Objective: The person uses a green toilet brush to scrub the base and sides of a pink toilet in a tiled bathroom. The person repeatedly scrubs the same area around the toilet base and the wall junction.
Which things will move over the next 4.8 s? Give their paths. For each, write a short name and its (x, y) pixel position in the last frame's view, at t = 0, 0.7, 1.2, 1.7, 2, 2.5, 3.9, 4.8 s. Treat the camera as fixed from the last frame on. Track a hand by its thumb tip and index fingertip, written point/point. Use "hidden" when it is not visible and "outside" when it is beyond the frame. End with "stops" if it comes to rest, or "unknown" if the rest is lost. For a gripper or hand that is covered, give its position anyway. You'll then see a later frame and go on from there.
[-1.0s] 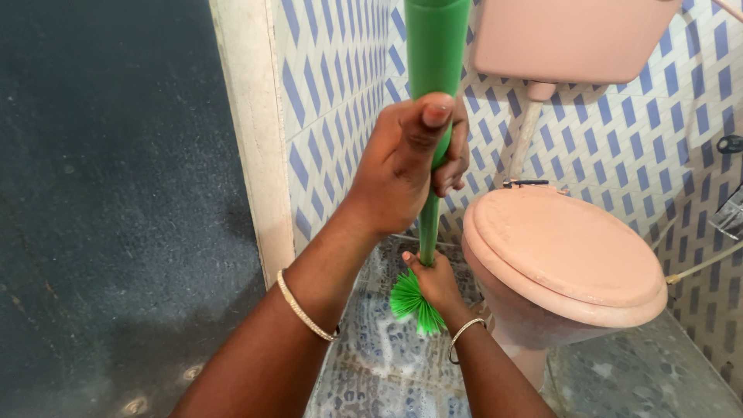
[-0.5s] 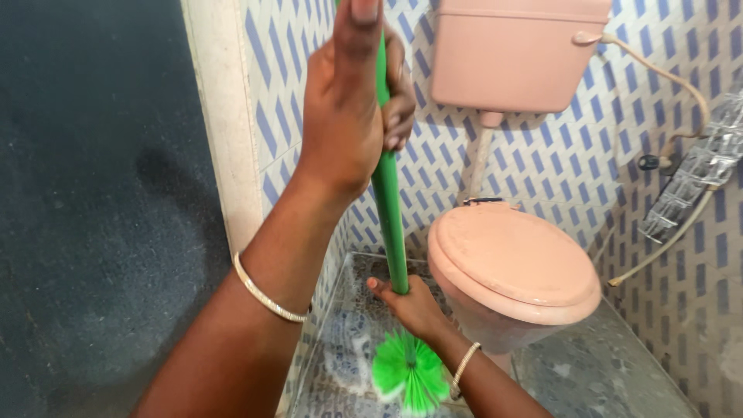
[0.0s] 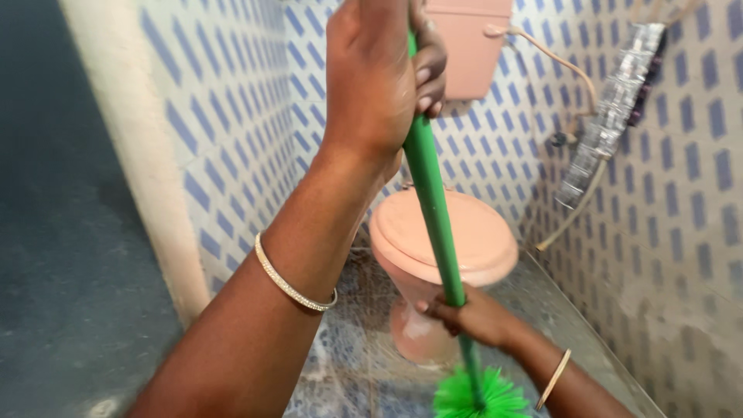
green long-handled toilet brush: (438, 226) (594, 250) (571, 241) (607, 282) (626, 250) outside (638, 280) (557, 210)
left hand: outside/(417, 47) (678, 194)/(667, 195) (628, 96)/(643, 79) (633, 284)/(622, 258) (654, 262)/(621, 245) outside/(741, 264) (679, 296)/(659, 268) (600, 129)/(601, 132)
right hand: (423, 304)/(442, 321) (540, 284)/(555, 300) (521, 279)/(537, 299) (562, 287)/(569, 274) (569, 280)/(576, 269) (708, 246)/(647, 238) (561, 289)/(571, 271) (518, 269)/(518, 272)

